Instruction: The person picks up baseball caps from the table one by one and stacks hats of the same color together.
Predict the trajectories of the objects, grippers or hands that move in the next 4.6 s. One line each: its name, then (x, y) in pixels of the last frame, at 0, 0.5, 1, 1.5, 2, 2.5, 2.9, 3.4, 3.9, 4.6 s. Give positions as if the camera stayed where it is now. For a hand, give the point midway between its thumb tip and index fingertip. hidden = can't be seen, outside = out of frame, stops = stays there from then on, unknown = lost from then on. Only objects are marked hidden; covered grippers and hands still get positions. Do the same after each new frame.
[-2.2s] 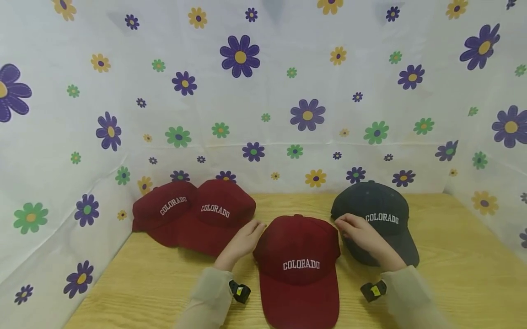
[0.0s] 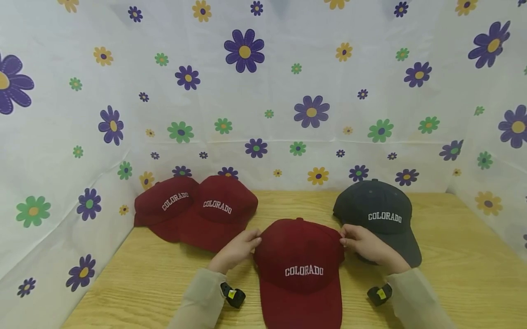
red Colorado baseball cap: (301, 274) (299, 272) (301, 273) (295, 271) (295, 270) (296, 269) (294, 257) (290, 235) stops
left hand: (255, 236) (253, 235) (257, 235) (258, 225) (247, 241) (255, 259) (251, 247) (253, 229) stops
right hand: (327, 236) (326, 235) (319, 234) (309, 229) (326, 251) (318, 265) (314, 252) (301, 242) stops

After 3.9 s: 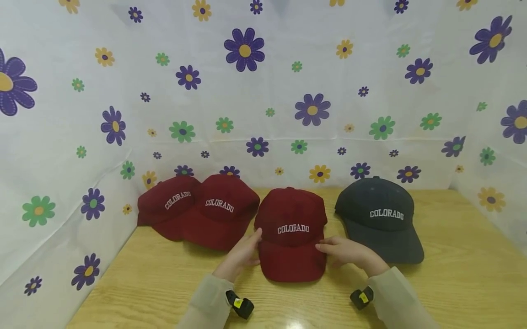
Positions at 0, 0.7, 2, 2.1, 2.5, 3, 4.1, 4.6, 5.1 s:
red Colorado baseball cap: (221, 212) (221, 212) (221, 212) (221, 212) (222, 212) (228, 203) (255, 178) (288, 182) (289, 195)
left hand: (253, 228) (254, 228) (209, 228) (204, 228) (208, 232) (209, 217) (221, 178) (258, 168) (279, 198)

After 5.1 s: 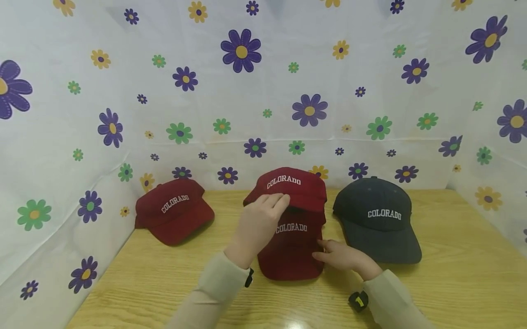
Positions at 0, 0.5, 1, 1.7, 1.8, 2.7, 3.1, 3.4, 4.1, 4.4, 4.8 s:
red Colorado baseball cap: (286, 196) (287, 212) (288, 225) (288, 230) (288, 230) (289, 231) (289, 230) (289, 229) (285, 236) stops
left hand: (277, 199) (285, 231) (287, 251) (288, 262) (289, 263) (245, 207) (245, 205) (252, 202) (250, 206) (242, 219) (246, 225)
right hand: (303, 242) (303, 246) (307, 242) (307, 236) (307, 236) (310, 229) (313, 204) (303, 199) (299, 207) (303, 223) (303, 231)

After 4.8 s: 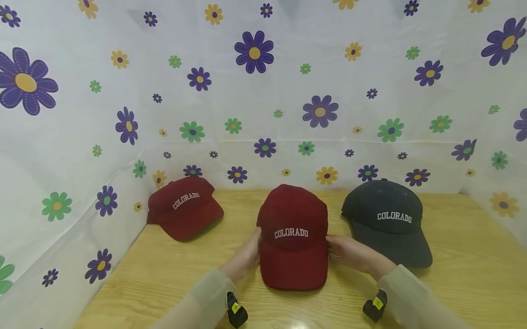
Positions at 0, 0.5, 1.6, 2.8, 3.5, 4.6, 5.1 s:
left hand: (255, 224) (262, 234) (263, 240) (257, 247) (256, 246) (205, 231) (202, 227)

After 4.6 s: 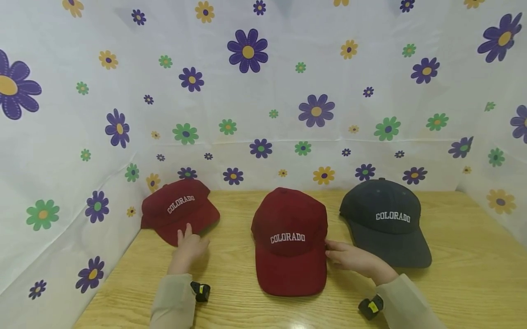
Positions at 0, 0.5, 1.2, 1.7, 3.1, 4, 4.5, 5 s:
red Colorado baseball cap: (180, 210) (181, 211) (203, 223) (203, 226) (268, 199) (288, 208) (290, 227) (290, 238)
left hand: (201, 234) (198, 231) (196, 211) (183, 211) (222, 202) (270, 217) (275, 246) (276, 267)

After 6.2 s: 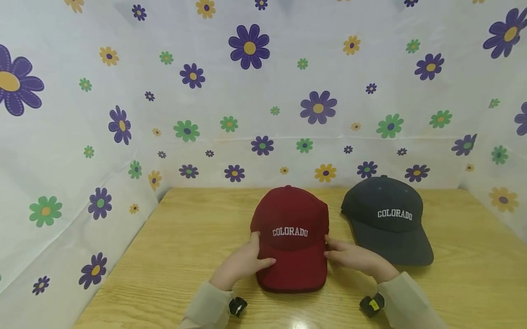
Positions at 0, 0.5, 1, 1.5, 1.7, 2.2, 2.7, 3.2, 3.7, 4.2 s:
left hand: (259, 240) (257, 240) (260, 219) (260, 223) (260, 223) (251, 205) (257, 204) (244, 225) (251, 235) (248, 230)
right hand: (312, 239) (311, 239) (315, 202) (302, 198) (304, 197) unknown

